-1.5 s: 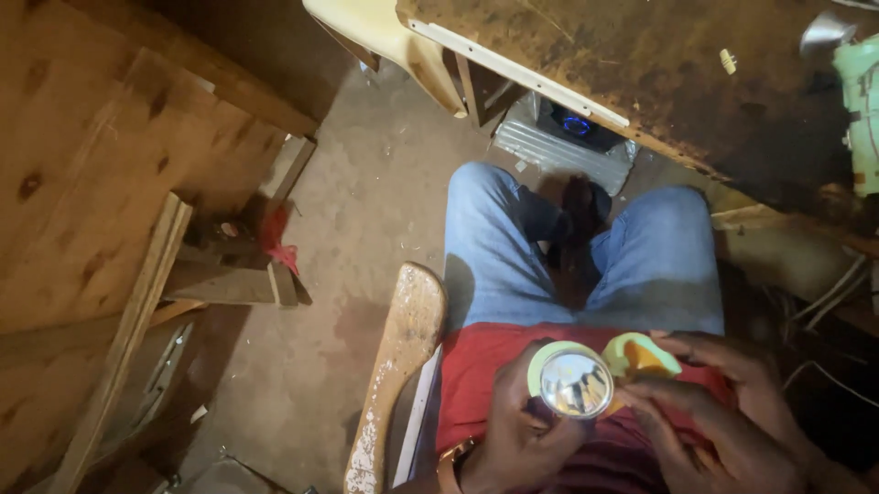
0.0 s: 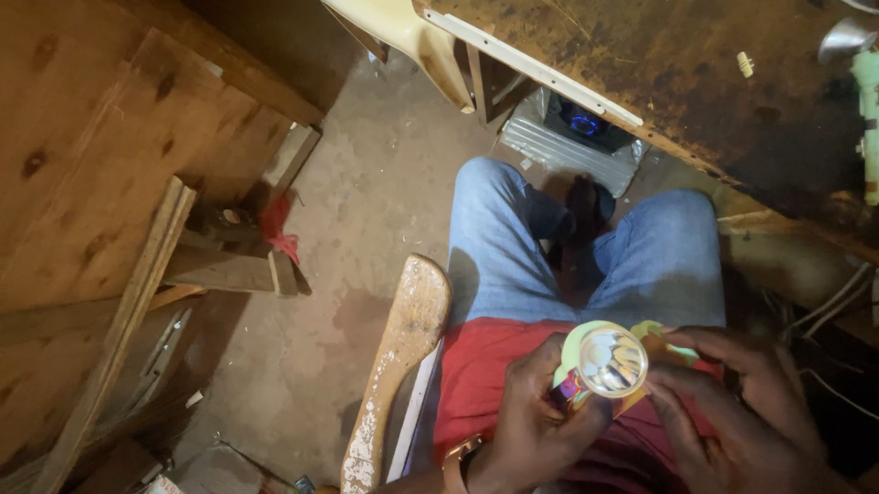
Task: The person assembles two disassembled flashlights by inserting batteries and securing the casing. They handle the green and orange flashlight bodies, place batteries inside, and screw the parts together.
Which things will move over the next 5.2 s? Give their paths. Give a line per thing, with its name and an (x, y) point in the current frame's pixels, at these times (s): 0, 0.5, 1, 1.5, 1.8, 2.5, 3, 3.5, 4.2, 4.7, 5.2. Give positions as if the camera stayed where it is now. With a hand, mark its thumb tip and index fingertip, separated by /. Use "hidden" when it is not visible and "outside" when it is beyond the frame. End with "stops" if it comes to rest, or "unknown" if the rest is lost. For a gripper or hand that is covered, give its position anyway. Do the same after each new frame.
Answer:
green flashlight half with reflector and battery: (591, 370) (596, 376) (601, 381) (573, 379) (580, 390) (577, 384) (563, 356) (562, 357) (566, 368) (572, 356) (571, 355)
orange flashlight casing half: (648, 364) (656, 351) (657, 351) (646, 399) (652, 399) (640, 386) (613, 389) (619, 378) (632, 381) (627, 376) (623, 377)
left hand: (613, 389)/(607, 356) (608, 388)/(597, 378) (604, 388)/(605, 366) (630, 408)/(614, 412) (643, 415)/(617, 406) (618, 402)/(612, 375) (606, 381)/(600, 367) (612, 383)/(604, 378) (617, 390)/(606, 391) (609, 383)/(602, 380) (620, 385)/(620, 359)
right hand: (660, 382)/(647, 369) (650, 383)/(650, 364) (656, 379)/(655, 357) (630, 404)/(648, 375) (632, 402)/(659, 398) (633, 396)/(648, 386) (650, 380)/(623, 322) (628, 387)/(634, 316) (623, 391)/(642, 342) (628, 377)/(655, 343) (635, 383)/(623, 368)

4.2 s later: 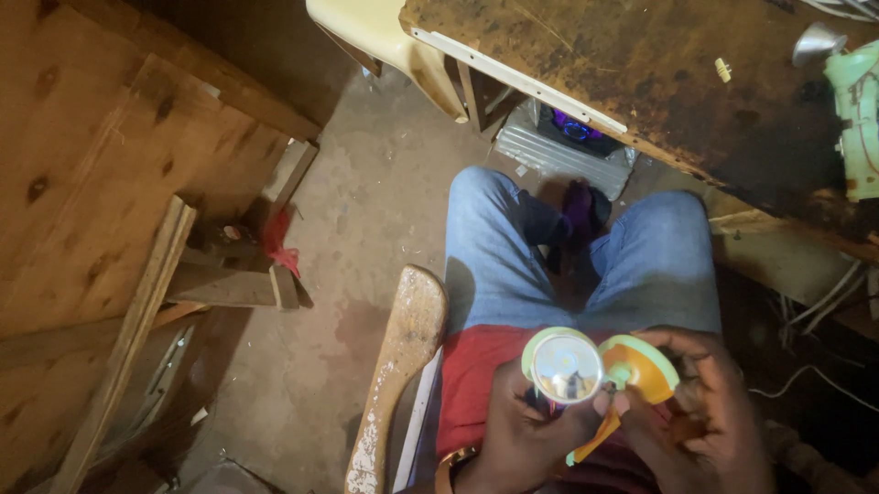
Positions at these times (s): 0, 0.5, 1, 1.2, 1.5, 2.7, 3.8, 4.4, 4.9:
green flashlight half with reflector and battery: (560, 373) (566, 362) (565, 360) (570, 362) (567, 361) (565, 358) (567, 360) (546, 348) (538, 367)
orange flashlight casing half: (626, 384) (621, 379) (616, 380) (615, 377) (612, 376) (611, 369) (622, 360) (601, 371) (607, 372)
left hand: (610, 393)/(600, 395) (603, 387)/(596, 384) (613, 389)/(613, 363) (611, 387)/(607, 359) (609, 385)/(609, 347) (602, 377)/(601, 352) (601, 382)/(593, 368) (582, 393)/(586, 355) (592, 398)/(592, 342)
right hand: (618, 394)/(635, 345) (623, 381)/(647, 346) (629, 386)/(616, 372) (626, 375)/(619, 367) (626, 369)/(617, 364) (627, 368)/(612, 354) (608, 394)/(614, 371) (611, 387)/(629, 319) (607, 373)/(599, 352)

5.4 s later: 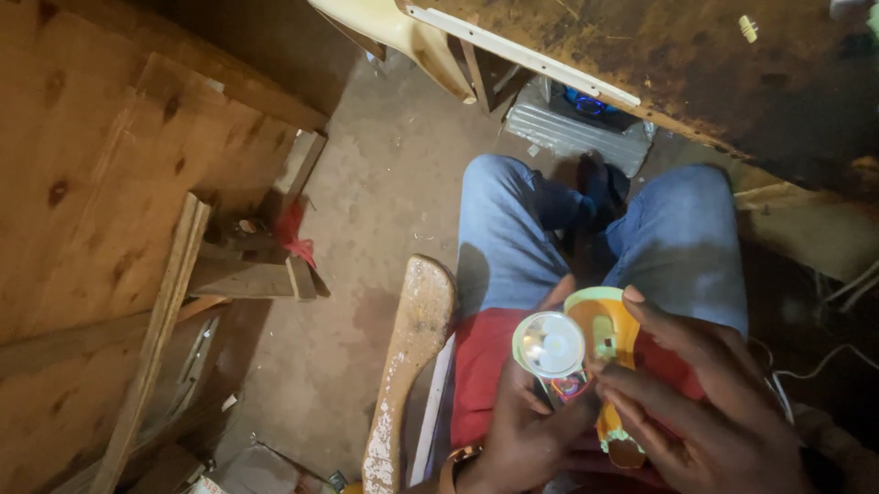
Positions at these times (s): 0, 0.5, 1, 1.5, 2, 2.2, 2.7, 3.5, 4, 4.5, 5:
green flashlight half with reflector and battery: (556, 364) (559, 374) (562, 373) (568, 372) (534, 357) (526, 347) (530, 353) (555, 360) (566, 360) (565, 366) (547, 364)
orange flashlight casing half: (611, 362) (617, 365) (604, 340) (603, 336) (592, 364) (584, 352) (593, 357) (597, 337) (607, 335) (605, 340) (601, 356)
left hand: (607, 390)/(562, 287) (611, 401)/(575, 306) (600, 392)/(567, 300) (600, 399)/(574, 307) (556, 352)/(536, 296) (549, 339)/(529, 285) (554, 347)/(534, 292) (578, 366)/(556, 303) (593, 373)/(574, 304) (595, 379)/(569, 315) (585, 359)/(561, 321)
right hand: (609, 380)/(604, 364) (619, 375)/(607, 368) (633, 373)/(628, 340) (621, 380)/(613, 348) (655, 384)/(646, 335) (677, 386)/(659, 351) (628, 417)/(633, 340) (610, 356)/(589, 332) (615, 362)/(597, 334) (602, 379)/(600, 338) (601, 372)/(594, 343)

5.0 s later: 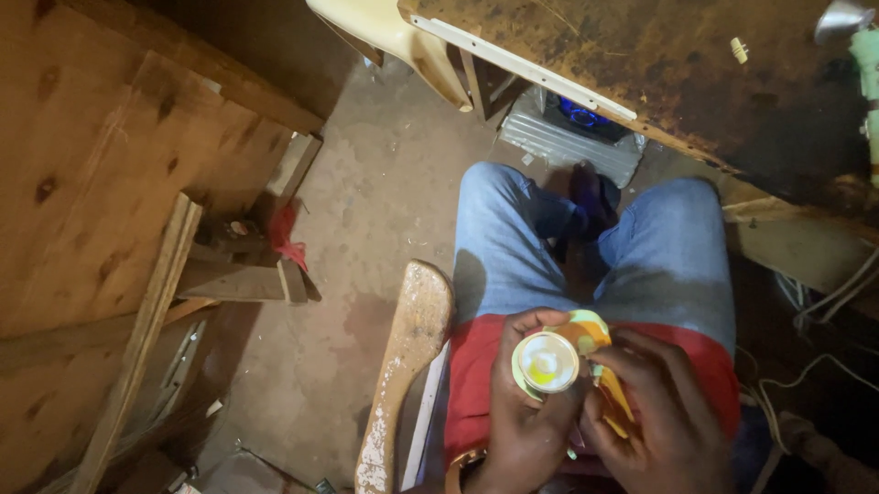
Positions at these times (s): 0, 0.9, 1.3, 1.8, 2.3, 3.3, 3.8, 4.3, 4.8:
green flashlight half with reflector and battery: (547, 370) (550, 378) (554, 377) (549, 376) (557, 388) (556, 389) (546, 376) stops
left hand: (584, 366)/(561, 328) (591, 372)/(562, 324) (596, 376)/(563, 329) (588, 372)/(559, 331) (608, 385)/(565, 304) (594, 383)/(570, 305) (579, 363)/(573, 312) (576, 362)/(571, 309) (589, 370)/(569, 307)
right hand: (600, 379)/(594, 350) (602, 384)/(596, 359) (621, 391)/(594, 362) (623, 388)/(614, 338) (602, 379)/(608, 320) (613, 372)/(599, 360) (599, 382)/(592, 349) (602, 377)/(589, 352) (617, 365)/(595, 344)

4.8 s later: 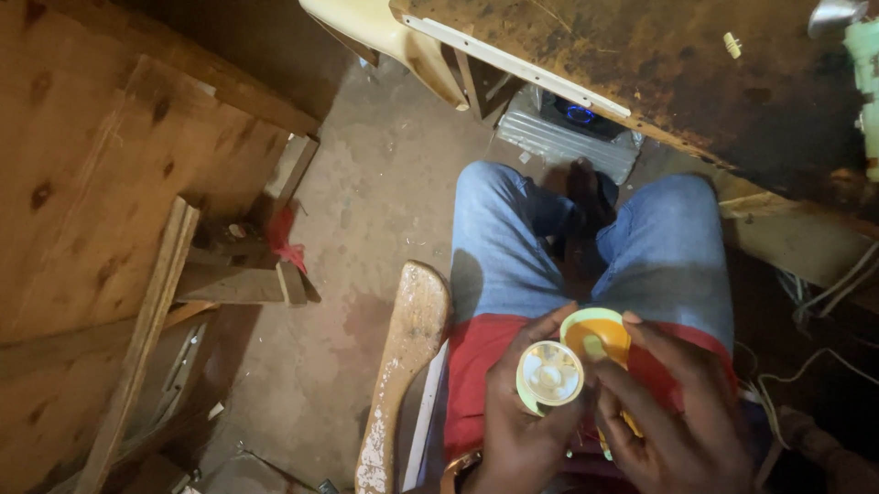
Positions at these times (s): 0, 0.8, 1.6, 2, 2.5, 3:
green flashlight half with reflector and battery: (549, 383) (563, 408) (547, 402) (556, 402) (557, 390) (551, 392)
left hand: (593, 376)/(572, 312) (604, 392)/(576, 313) (592, 377)/(561, 315) (602, 390)/(569, 310) (591, 395)/(566, 305) (593, 384)/(571, 310)
right hand: (621, 371)/(599, 349) (607, 400)/(598, 362) (598, 377)/(606, 375) (605, 399)/(600, 368) (606, 385)/(596, 357) (610, 407)/(595, 366)

